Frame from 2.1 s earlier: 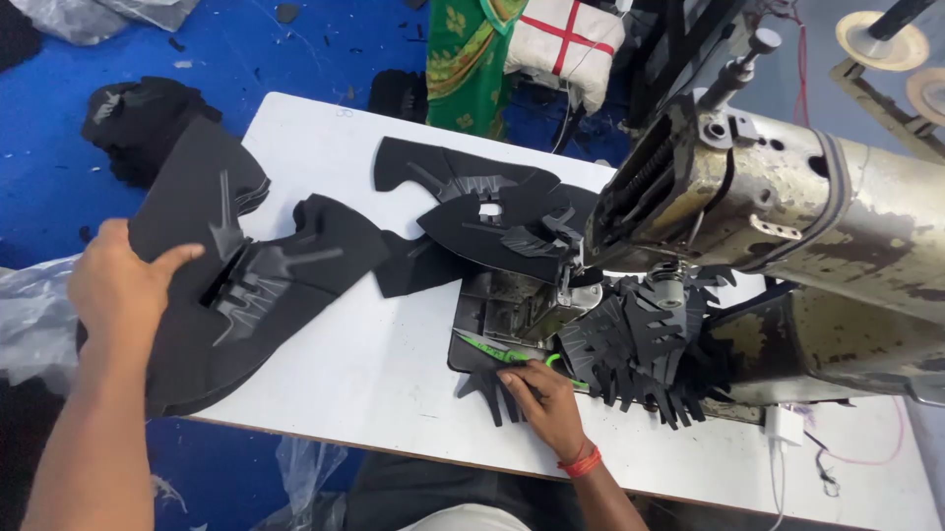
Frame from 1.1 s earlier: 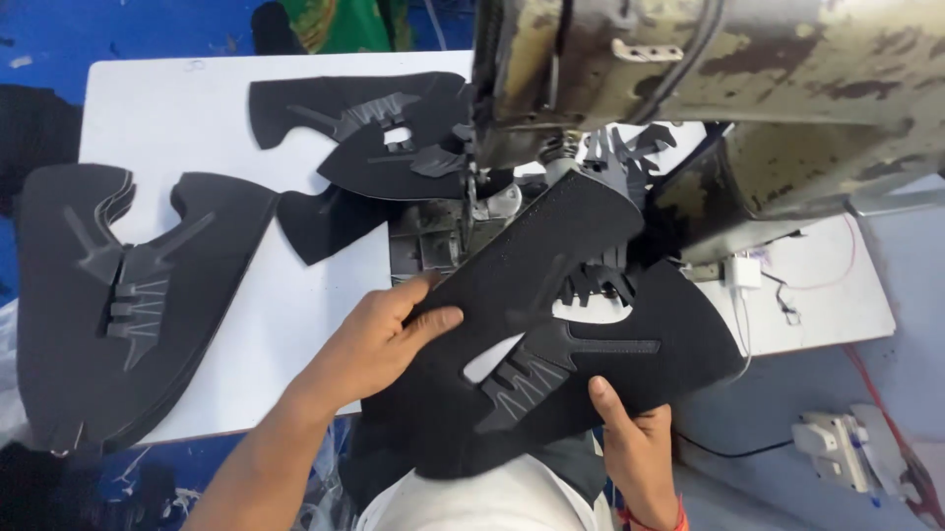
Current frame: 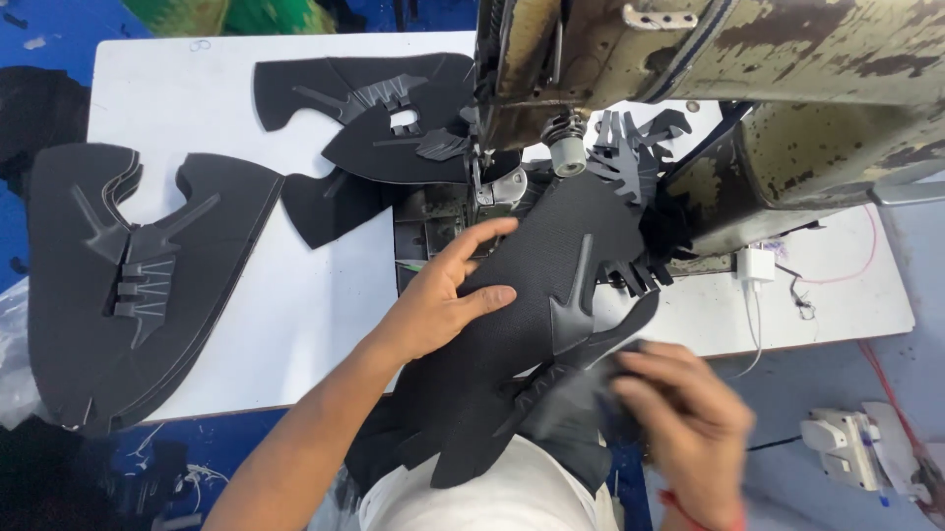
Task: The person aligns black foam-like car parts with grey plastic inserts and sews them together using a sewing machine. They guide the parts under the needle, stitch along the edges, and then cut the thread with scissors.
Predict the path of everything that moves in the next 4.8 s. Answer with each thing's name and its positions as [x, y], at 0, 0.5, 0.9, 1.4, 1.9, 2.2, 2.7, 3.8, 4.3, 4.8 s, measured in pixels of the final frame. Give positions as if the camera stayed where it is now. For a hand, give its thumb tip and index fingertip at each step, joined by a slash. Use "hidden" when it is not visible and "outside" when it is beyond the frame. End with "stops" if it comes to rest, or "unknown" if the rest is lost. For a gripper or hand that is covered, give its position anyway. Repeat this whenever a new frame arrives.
black foam panel with grey trim: [532, 324] [531, 311] [531, 313] [526, 311] [531, 311] [530, 312] [527, 308] [530, 307] [511, 309] [477, 308]
grey pronged plastic insert: [576, 401] [502, 348] [502, 346] [495, 344] [500, 344] [499, 346] [496, 342] [491, 353] [474, 349] [458, 342]
left hand: [514, 293]/[518, 234] [518, 313]/[505, 315] [506, 315]/[488, 316] [504, 320]/[482, 320] [508, 321]/[486, 318] [508, 322]/[485, 321] [507, 319]/[485, 316] [514, 320]/[494, 237] [495, 311]/[487, 307] [473, 304]/[476, 290]
right hand: [624, 388]/[630, 360] [532, 346]/[539, 318] [605, 323]/[597, 291] [579, 317]/[571, 284] [586, 332]/[593, 282] [575, 339]/[593, 282] [581, 330]/[592, 275] [543, 356]/[539, 332] [524, 352]/[521, 325] [510, 348]/[511, 324]

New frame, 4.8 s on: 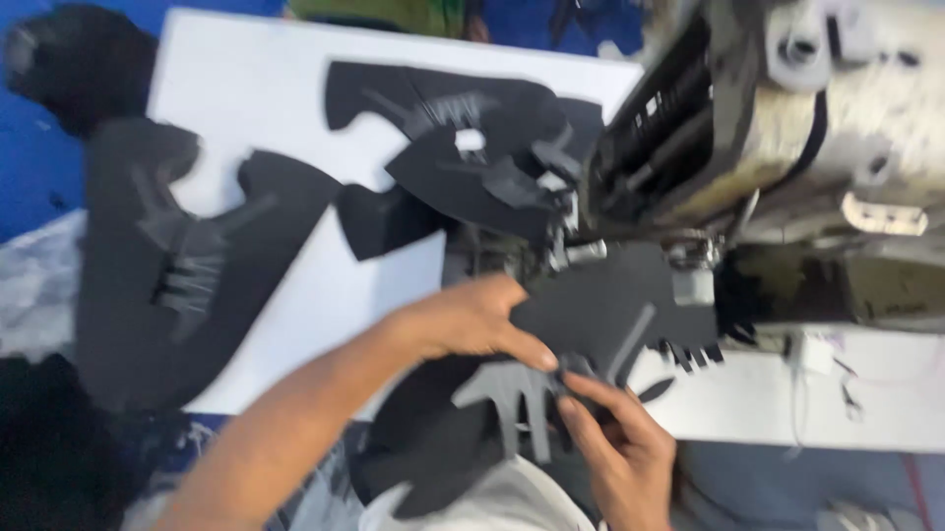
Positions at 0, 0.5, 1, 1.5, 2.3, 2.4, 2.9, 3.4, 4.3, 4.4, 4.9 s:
black foam panel with grey trim: [539, 361] [553, 375] [560, 389] [568, 379] [564, 381] [562, 381] [579, 398] [564, 401] [550, 365] [540, 361] [515, 325]
grey pronged plastic insert: [514, 394] [536, 404] [543, 412] [547, 406] [540, 408] [538, 405] [560, 420] [536, 425] [514, 390] [506, 378] [488, 337]
left hand: [544, 365]/[543, 344] [556, 382]/[547, 370] [566, 396]/[561, 380] [573, 390]/[567, 378] [557, 397]/[549, 371] [554, 398]/[551, 374] [587, 414]/[582, 394] [571, 404]/[568, 367] [552, 362]/[539, 356] [546, 350]/[538, 343] [528, 314]/[517, 306]
right hand: [563, 406]/[567, 380] [582, 412]/[588, 385] [593, 421]/[600, 392] [601, 419]/[606, 390] [595, 412]/[598, 385] [595, 414]/[598, 386] [610, 431]/[617, 401] [591, 431]/[593, 402] [565, 407]/[573, 369] [559, 398]/[567, 362] [537, 364]/[547, 331]

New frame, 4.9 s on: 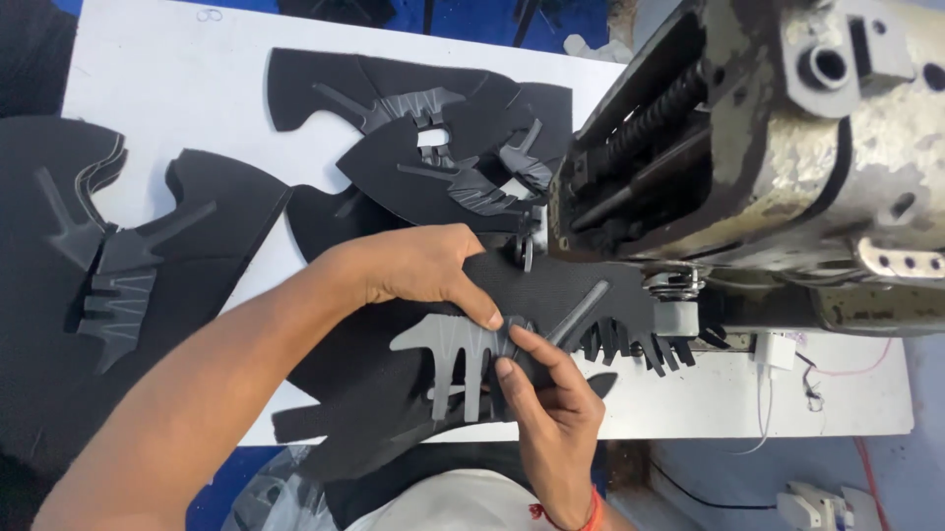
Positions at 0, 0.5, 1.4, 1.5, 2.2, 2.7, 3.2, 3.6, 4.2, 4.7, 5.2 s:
black foam panel with grey trim: [480, 332] [485, 302] [485, 303] [480, 301] [488, 309] [489, 308] [485, 308] [479, 310] stops
grey pronged plastic insert: [453, 345] [470, 303] [489, 278] [487, 275] [490, 282] [490, 277] [483, 283] [480, 285] [482, 278] [488, 276] [484, 271]
left hand: [492, 324]/[481, 312] [501, 276]/[497, 272] [505, 299]/[494, 200] [501, 296]/[492, 194] [509, 307]/[494, 202] [510, 292]/[498, 202] [493, 274]/[497, 202] [494, 274]/[495, 202] [518, 286]/[488, 205] stops
right hand: [504, 370]/[514, 335] [524, 313]/[529, 292] [539, 284]/[550, 267] [549, 294]/[554, 269] [541, 306]/[536, 273] [548, 327]/[529, 294] [544, 317]/[531, 285] [533, 306]/[529, 293] [533, 302]/[523, 293] [552, 315]/[558, 283] [545, 329]/[526, 291]

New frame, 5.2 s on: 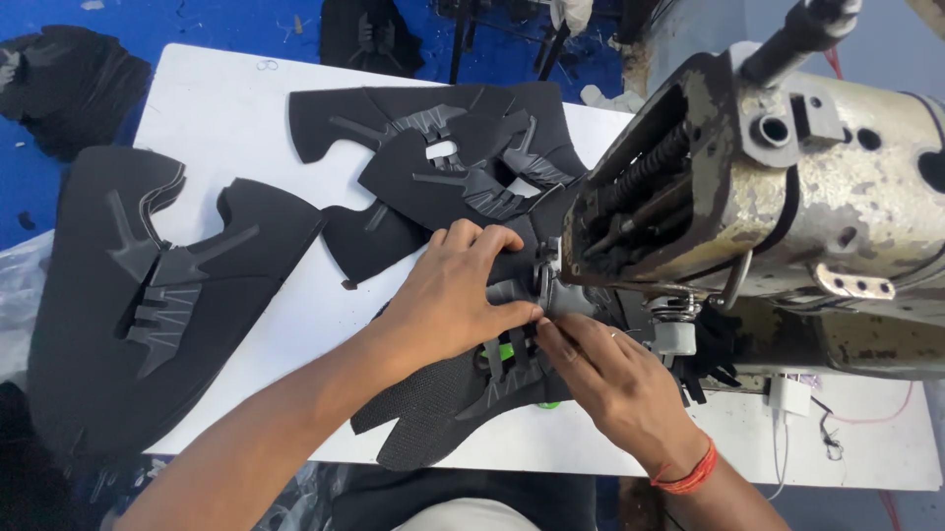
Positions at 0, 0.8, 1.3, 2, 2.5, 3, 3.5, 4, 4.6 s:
black foam panel with grey trim: [499, 333] [502, 333] [497, 331] [506, 321] [512, 307] [506, 314] [521, 318] [516, 289] [514, 287]
grey pronged plastic insert: [505, 304] [510, 307] [508, 306] [513, 299] [515, 286] [493, 293] [497, 295] [534, 340] [530, 338]
left hand: [534, 319]/[511, 245] [536, 322]/[514, 245] [534, 329]/[514, 246] [536, 313]/[519, 231] [532, 305]/[522, 216] [516, 262]/[509, 221] [522, 264]/[508, 230] [516, 315]/[516, 304] [511, 312]/[512, 303]
right hand: [560, 360]/[544, 324] [558, 349]/[550, 329] [560, 340]/[564, 315] [562, 323]/[572, 293] [573, 306]/[575, 282] [523, 390]/[482, 414] [549, 403]/[554, 428] [641, 340]/[665, 311] [594, 337]/[554, 298]

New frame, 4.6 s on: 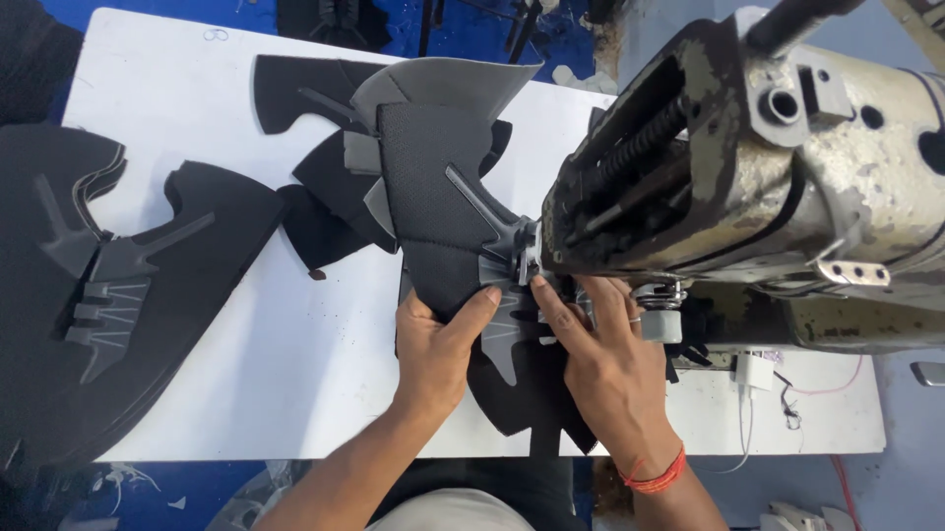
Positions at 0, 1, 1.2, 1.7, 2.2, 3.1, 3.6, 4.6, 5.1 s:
black foam panel with grey trim: [495, 268] [496, 256] [503, 252] [489, 279] [489, 279] [489, 279] [512, 312] [514, 323] [512, 304]
grey pronged plastic insert: [512, 319] [515, 309] [527, 308] [521, 309] [521, 309] [521, 309] [528, 306] [527, 296] [530, 285]
green-handled scissors: hidden hidden hidden [437, 341] [475, 391] [423, 350] [434, 335] stops
black foam panel with sewn grey inserts: [406, 125] [406, 125] [406, 125] [406, 125] [390, 236] [423, 87] [517, 109] stops
left hand: [493, 294]/[493, 285] [503, 282]/[505, 286] [509, 282]/[506, 301] [387, 279]/[363, 223] [397, 286]/[402, 283] [283, 133]/[216, 60] [512, 222]/[530, 200] [505, 292]/[489, 234] [515, 244]/[536, 206]
right hand: [576, 315]/[535, 278] [562, 337]/[542, 299] outside/[478, 529] [505, 372]/[514, 333] [499, 450]/[493, 431] [453, 395]/[466, 372] [670, 431]/[640, 373] [592, 296]/[537, 275] [583, 315]/[542, 277]

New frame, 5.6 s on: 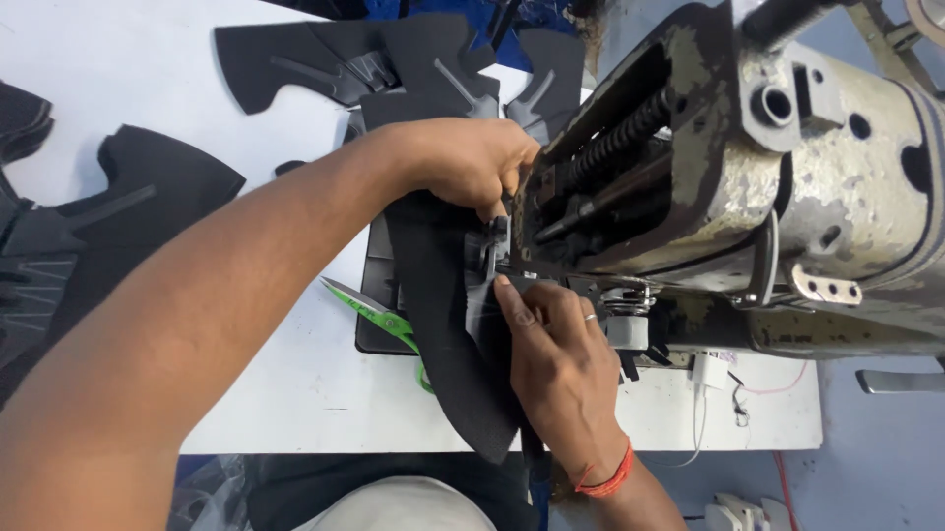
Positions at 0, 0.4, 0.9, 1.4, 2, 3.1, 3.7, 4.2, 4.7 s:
black foam panel with grey trim: [458, 280] [455, 277] [457, 280] [458, 279] [459, 261] [437, 289] [435, 292] stops
grey pronged plastic insert: [481, 292] [478, 304] [476, 307] [474, 304] [456, 294] [431, 284] [425, 282] [428, 282] [437, 283]
left hand: [496, 222]/[513, 194] [492, 210]/[504, 200] [502, 210]/[520, 194] [537, 209]/[547, 187] [460, 327]/[431, 235] [447, 306]/[441, 230] [439, 298]/[444, 231] [439, 299]/[444, 230] [459, 290]/[441, 234]
right hand: [519, 315]/[496, 279] [520, 320]/[496, 279] [517, 325]/[493, 283] [515, 335]/[496, 288] [532, 301]/[525, 279] [480, 323]/[469, 303] [476, 324]/[465, 291] [476, 304]/[468, 294] [500, 312]/[488, 289]

